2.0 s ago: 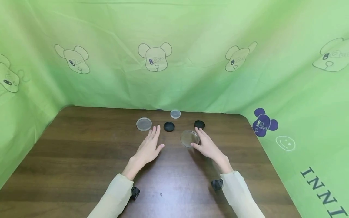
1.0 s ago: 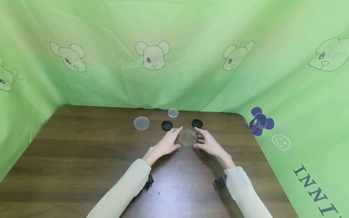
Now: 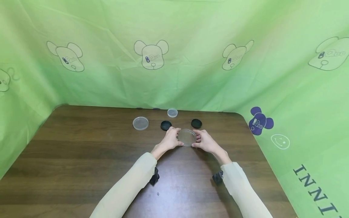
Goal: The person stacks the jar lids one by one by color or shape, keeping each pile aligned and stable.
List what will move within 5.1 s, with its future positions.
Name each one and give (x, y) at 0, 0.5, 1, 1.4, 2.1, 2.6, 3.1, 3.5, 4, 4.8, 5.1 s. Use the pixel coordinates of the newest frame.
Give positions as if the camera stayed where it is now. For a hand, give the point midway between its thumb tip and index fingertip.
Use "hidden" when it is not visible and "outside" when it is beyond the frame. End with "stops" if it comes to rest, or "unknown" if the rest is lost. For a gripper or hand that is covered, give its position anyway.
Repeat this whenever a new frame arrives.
large clear lid: (187, 137) (186, 138) (185, 138) (178, 138) (166, 139) (164, 145) (165, 148) stops
left hand: (191, 136) (191, 137) (189, 137) (182, 137) (169, 138) (167, 145) stops
right hand: (202, 137) (201, 138) (200, 138) (193, 137) (181, 138) (179, 144) (180, 147) (180, 148) (181, 147) stops

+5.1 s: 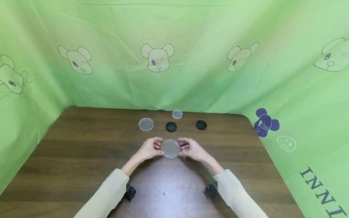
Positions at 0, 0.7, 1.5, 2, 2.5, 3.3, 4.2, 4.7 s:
left hand: (172, 147) (159, 134) (146, 126) (146, 121) (150, 124) (151, 125) (153, 124) (155, 123)
right hand: (188, 146) (185, 136) (169, 128) (163, 125) (161, 123) (159, 124) (161, 123) (164, 123)

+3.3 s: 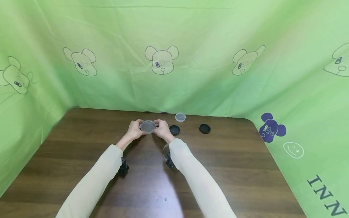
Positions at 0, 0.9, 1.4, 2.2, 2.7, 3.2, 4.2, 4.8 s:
medium translucent lid: (148, 127) (149, 126) (152, 126) (155, 127) (159, 130) (162, 133) (171, 144) (172, 148)
left hand: (154, 127) (155, 126) (158, 126) (161, 128) (164, 131) (167, 134) (176, 145) (177, 147)
right hand: (162, 126) (163, 126) (167, 126) (169, 128) (173, 130) (176, 133) (185, 145) (186, 148)

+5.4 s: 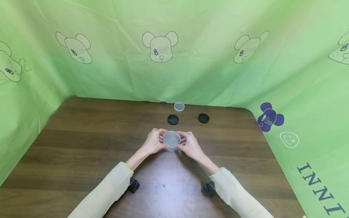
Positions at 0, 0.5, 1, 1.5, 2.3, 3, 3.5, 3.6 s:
left hand: (177, 139) (177, 140) (176, 140) (176, 140) (171, 128) (173, 111) (180, 105) (182, 105)
right hand: (186, 139) (185, 140) (185, 141) (185, 141) (189, 131) (193, 111) (191, 105) (191, 105)

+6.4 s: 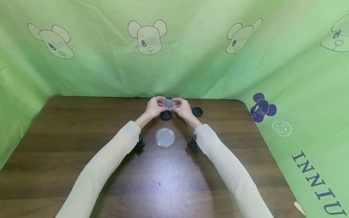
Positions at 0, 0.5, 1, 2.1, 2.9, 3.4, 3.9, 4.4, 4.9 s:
small translucent lid: (168, 104) (165, 107) (166, 116) (166, 135) stops
left hand: (176, 104) (172, 107) (172, 116) (172, 136) stops
right hand: (181, 104) (178, 107) (178, 116) (178, 135) stops

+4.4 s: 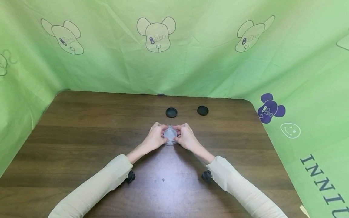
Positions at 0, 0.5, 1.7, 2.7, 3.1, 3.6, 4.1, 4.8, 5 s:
left hand: (177, 134) (177, 133) (177, 111) (176, 114) (176, 115) (175, 112) (190, 104) (206, 108) (207, 109)
right hand: (183, 134) (183, 132) (184, 112) (182, 115) (182, 116) (189, 115) (210, 107) (216, 110) (215, 111)

